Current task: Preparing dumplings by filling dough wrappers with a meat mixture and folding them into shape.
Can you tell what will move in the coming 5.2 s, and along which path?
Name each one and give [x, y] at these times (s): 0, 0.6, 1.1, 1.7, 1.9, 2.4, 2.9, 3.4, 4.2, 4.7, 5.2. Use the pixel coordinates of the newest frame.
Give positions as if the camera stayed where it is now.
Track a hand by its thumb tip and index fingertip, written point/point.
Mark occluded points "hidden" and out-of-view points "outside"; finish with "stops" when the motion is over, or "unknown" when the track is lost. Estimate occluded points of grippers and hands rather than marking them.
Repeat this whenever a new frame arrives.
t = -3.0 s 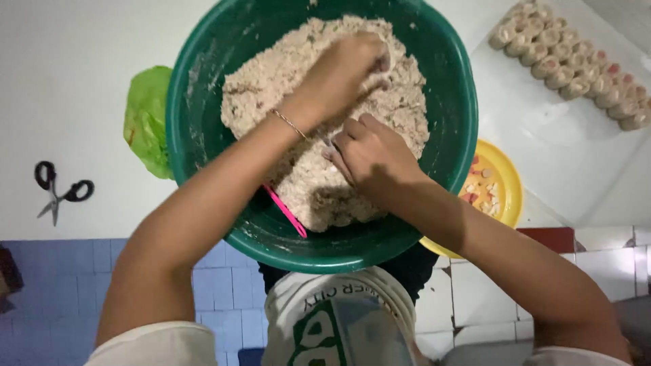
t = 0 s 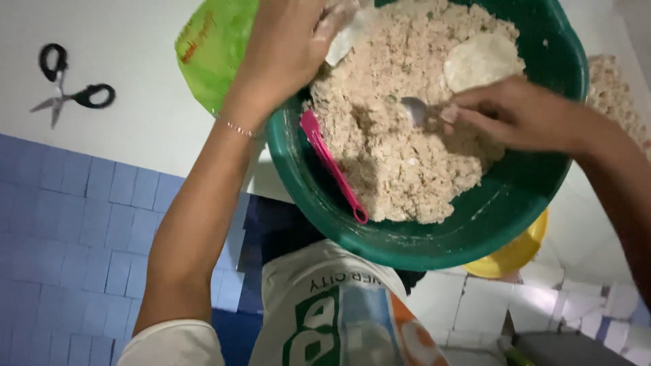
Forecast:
metal spoon: [427, 111] [490, 116] [515, 146] [475, 133] [545, 105] [567, 124] outside [500, 136] [487, 143] [457, 173] [457, 166]
round dough wrapper / dumpling: [348, 33] [463, 117] [438, 94] [406, 121] [441, 114] [487, 186] [477, 110] [464, 115] [449, 121] [414, 155] [411, 140]
left hand: [357, 13]/[357, 28] [439, 73]/[467, 75] [417, 85]/[415, 85] [399, 140]/[381, 104] [420, 107]/[448, 98] [524, 234]/[513, 129] [514, 123]/[526, 98] [408, 99]/[509, 76] [419, 109]/[469, 112] [414, 146]/[421, 163] [409, 156]/[399, 114]
right hand: [458, 122]/[444, 132] [512, 143]/[509, 178] [532, 195]/[518, 214] [507, 170]/[503, 175] [504, 156]/[510, 163] [513, 198]/[511, 155] [622, 185]/[582, 191] [521, 172]/[518, 160] [500, 170]/[498, 161] [470, 193]/[461, 176] [498, 196]/[485, 179]

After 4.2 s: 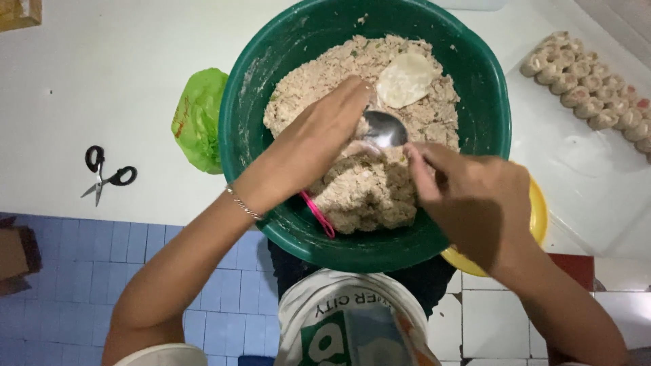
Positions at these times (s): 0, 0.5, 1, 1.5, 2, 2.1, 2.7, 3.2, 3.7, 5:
metal spoon: [397, 137] [386, 171] [411, 164] [398, 152] [379, 150] [377, 148] [396, 137] [384, 146] [373, 145] [386, 134]
round dough wrapper / dumpling: [360, 127] [346, 162] [336, 150] [326, 137] [335, 143] [336, 140] [346, 124] [338, 136] hidden hidden
left hand: [336, 124]/[370, 116] [347, 155]/[351, 168] [339, 164]/[320, 132] [340, 143]/[340, 140] [360, 145]/[363, 140] [367, 153]/[366, 138] [352, 150]/[369, 120] [355, 143]/[366, 137] [382, 160]/[380, 135] [375, 148]/[370, 116]
right hand: [414, 157]/[413, 151] [397, 183]/[385, 171] [445, 183]/[433, 170] [428, 172]/[420, 167] [410, 161]/[402, 170] [406, 160]/[403, 172] [426, 153]/[421, 159] [412, 156]/[407, 163] [412, 161]/[408, 173] [420, 149]/[431, 173]

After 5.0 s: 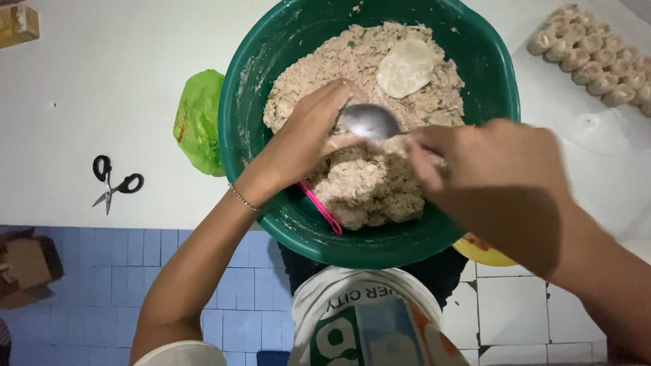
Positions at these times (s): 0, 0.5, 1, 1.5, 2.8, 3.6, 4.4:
metal spoon: [387, 128] [399, 133] [411, 125] [381, 139] [349, 130] stops
round dough wrapper / dumpling: hidden [339, 123] [320, 114] [324, 125] [637, 146] [512, 171] [380, 167]
left hand: [374, 144]/[366, 112] [368, 142]/[369, 112] [352, 130]/[342, 101] [326, 165]/[340, 99] [315, 125]/[328, 137] [386, 190]/[415, 125] [408, 195]/[402, 183]
right hand: [419, 144]/[432, 167] [418, 145]/[418, 173] [421, 140]/[419, 142] [348, 158]/[367, 111] [613, 157]/[636, 136] [496, 185]/[523, 159] [520, 189]/[523, 176]

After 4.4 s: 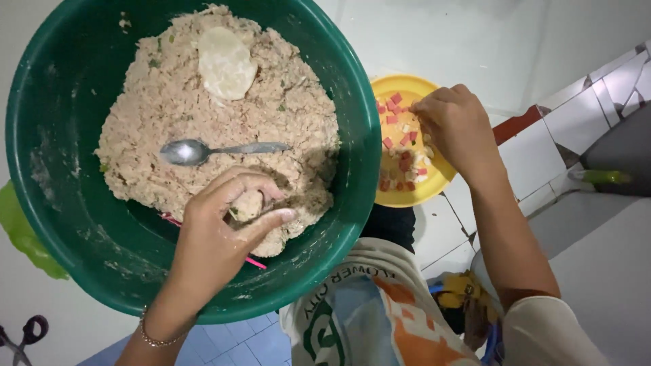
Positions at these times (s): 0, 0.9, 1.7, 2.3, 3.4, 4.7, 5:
round dough wrapper / dumpling: [246, 205] [240, 212] [285, 190] hidden [254, 178] [228, 224] [192, 257]
left hand: [292, 216]/[279, 207] [278, 204]/[257, 204] [282, 198]/[304, 180] [277, 190]/[272, 224] [271, 201]/[271, 146] [195, 340]/[204, 145] outside/[182, 170]
right hand: [415, 119]/[413, 106] [365, 103]/[370, 110] [343, 181]/[342, 165] [284, 237]/[279, 194] [293, 225]/[294, 191] [242, 226]/[224, 189] [235, 249]/[189, 224]

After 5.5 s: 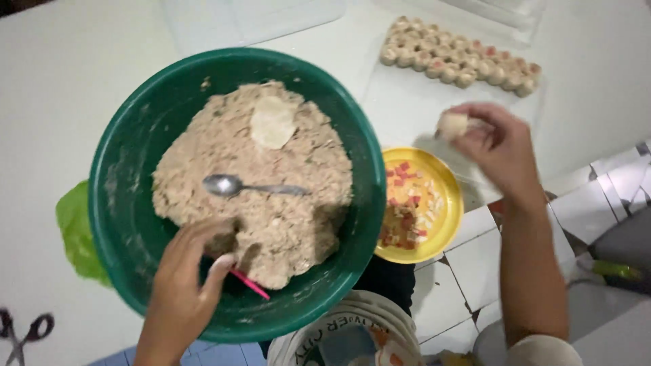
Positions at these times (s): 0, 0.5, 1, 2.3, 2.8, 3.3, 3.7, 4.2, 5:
round dough wrapper / dumpling: [453, 125] [480, 85] [479, 84] hidden hidden hidden hidden hidden hidden
round dough wrapper: [273, 122] [273, 122] [273, 122] [273, 122] [273, 122] [273, 122] [267, 119] [244, 118] [193, 225]
left hand: [227, 252]/[230, 228] [210, 254]/[213, 242] [213, 256]/[212, 243] [218, 241]/[207, 231] [223, 256]/[206, 228] [233, 240]/[219, 222] [222, 245]/[202, 265] [210, 243]/[208, 233] [148, 238]/[154, 210]
right hand: [443, 140]/[450, 116] [474, 95]/[482, 74] [476, 94]/[493, 68] [168, 333]/[142, 281] unknown

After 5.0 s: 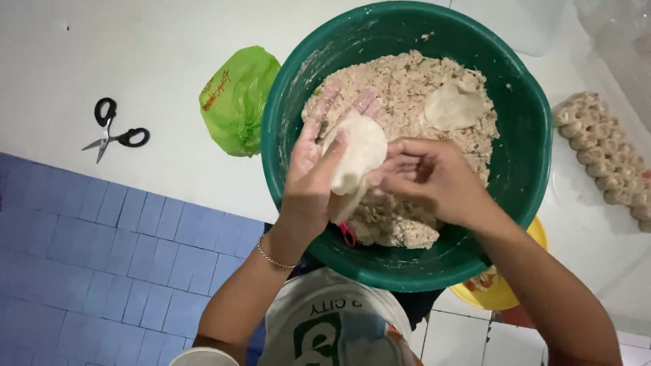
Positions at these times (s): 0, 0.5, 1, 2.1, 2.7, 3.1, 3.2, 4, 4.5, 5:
metal spoon: [395, 146] [395, 146] [387, 144] [446, 222] [445, 231] [452, 244] [451, 243] [445, 228] [453, 169] [464, 181]
round dough wrapper: [356, 150] [308, 99] [303, 76] [348, 112] [348, 114] [345, 117] [345, 115] [353, 111] [418, 170] [379, 153]
creased dough wrapper: [348, 206] [347, 206] hidden [478, 120] stops
left hand: [343, 138]/[323, 115] [304, 98]/[300, 71] [282, 78]/[285, 53] [335, 99]/[350, 89] [337, 106]/[349, 85] [331, 110]/[346, 89] [328, 112]/[339, 109] [343, 124]/[362, 105] [400, 180]/[407, 150] [370, 169]/[358, 143]
right hand: [376, 182]/[371, 173] [363, 211]/[338, 203] [444, 177]/[429, 173] [524, 247]/[460, 222] [467, 245]/[455, 241] [518, 258]/[473, 240] [475, 255]/[491, 256] [466, 248]/[456, 250] [467, 192]/[478, 230] [485, 216]/[481, 243]

